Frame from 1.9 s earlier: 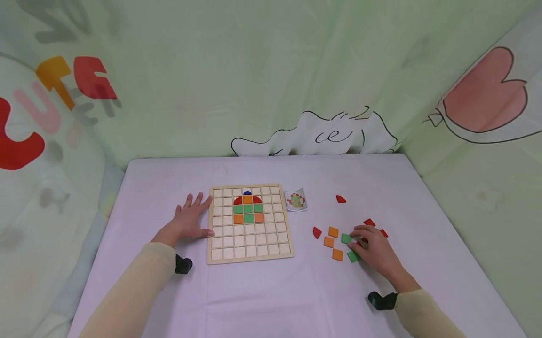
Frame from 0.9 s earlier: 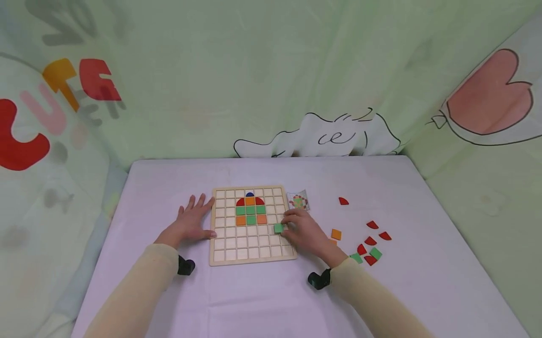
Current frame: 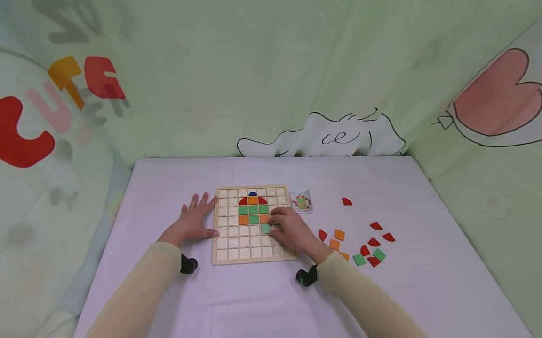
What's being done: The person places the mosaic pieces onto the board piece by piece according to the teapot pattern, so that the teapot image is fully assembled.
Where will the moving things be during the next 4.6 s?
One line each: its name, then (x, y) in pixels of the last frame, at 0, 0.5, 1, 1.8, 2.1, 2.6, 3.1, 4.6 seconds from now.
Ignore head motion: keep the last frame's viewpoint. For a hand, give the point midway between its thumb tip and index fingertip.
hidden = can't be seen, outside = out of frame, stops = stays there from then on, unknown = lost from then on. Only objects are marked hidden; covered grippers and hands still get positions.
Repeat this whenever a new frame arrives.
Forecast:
green square tile: (359, 259) (359, 259) (359, 259) (359, 259) (359, 259) (360, 260) (359, 257) (264, 240)
right hand: (281, 229) (280, 227) (281, 227) (350, 240) (372, 254) (374, 261) (373, 258) (278, 241)

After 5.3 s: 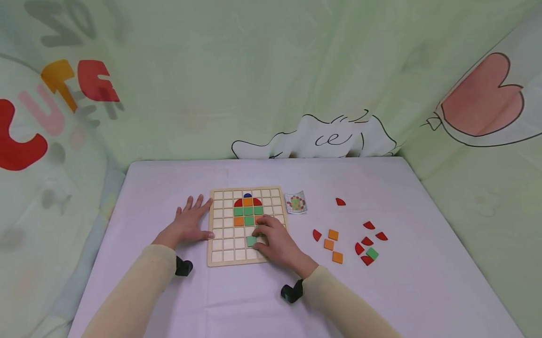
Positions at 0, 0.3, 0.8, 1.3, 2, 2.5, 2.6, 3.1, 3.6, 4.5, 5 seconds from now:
green square tile: (372, 253) (372, 253) (372, 253) (372, 253) (372, 253) (372, 251) (372, 252) (373, 252) (374, 252) (353, 240) (308, 230)
right hand: (266, 242) (266, 243) (265, 241) (276, 239) (342, 237) (385, 249) (387, 251) (386, 255) (388, 256) (368, 243) (322, 231)

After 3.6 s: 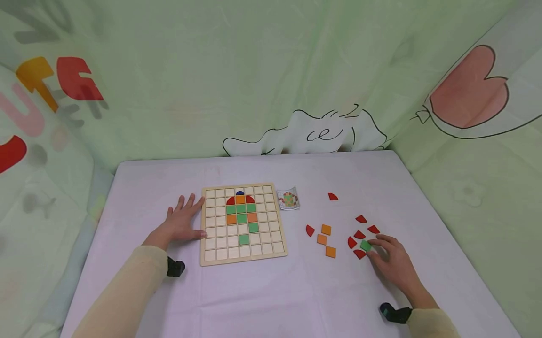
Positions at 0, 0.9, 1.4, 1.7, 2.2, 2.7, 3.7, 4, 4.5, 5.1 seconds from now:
green square tile: (366, 246) (346, 235) (301, 226) (279, 225) (246, 227) (234, 227) stops
right hand: (380, 249) (361, 237) (315, 227) (293, 226) (262, 227) (249, 227) (246, 229) (246, 228) (245, 229) (277, 220)

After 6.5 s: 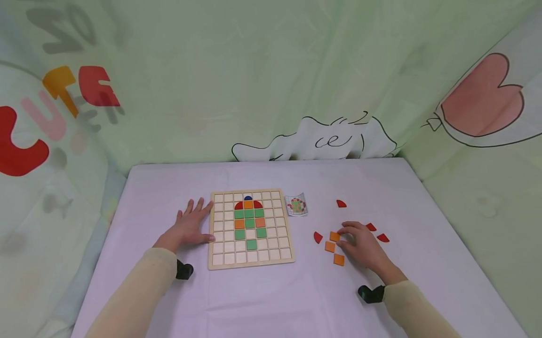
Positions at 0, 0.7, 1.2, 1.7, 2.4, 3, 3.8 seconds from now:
orange square tile: (335, 237) (309, 228) (282, 230) (268, 239) (262, 243) stops
right hand: (350, 238) (324, 229) (298, 230) (283, 240) (278, 242) (277, 241) (298, 240)

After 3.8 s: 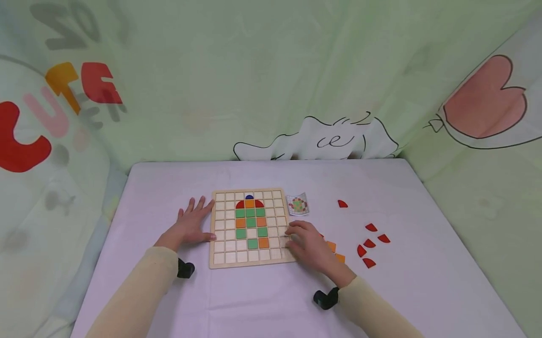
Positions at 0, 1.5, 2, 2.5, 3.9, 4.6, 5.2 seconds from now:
orange square tile: (340, 258) (335, 256) (299, 246) (259, 241) (240, 244) stops
right hand: (299, 240) (349, 258) (314, 247) (275, 241) (257, 242) (289, 235) (342, 242)

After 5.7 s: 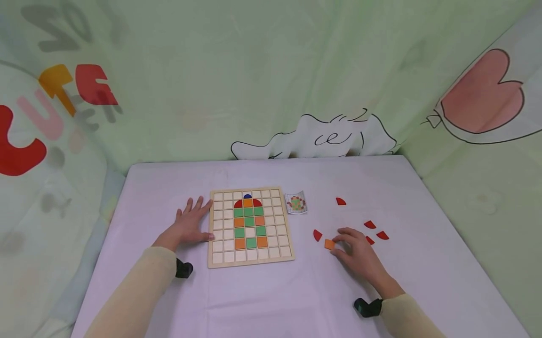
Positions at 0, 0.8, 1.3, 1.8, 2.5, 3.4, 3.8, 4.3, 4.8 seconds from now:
orange square tile: (329, 244) (313, 236) (276, 229) (255, 230) (250, 232) stops
right hand: (345, 246) (328, 237) (292, 230) (269, 229) (264, 231) (263, 231) (270, 230) (319, 224) (350, 203)

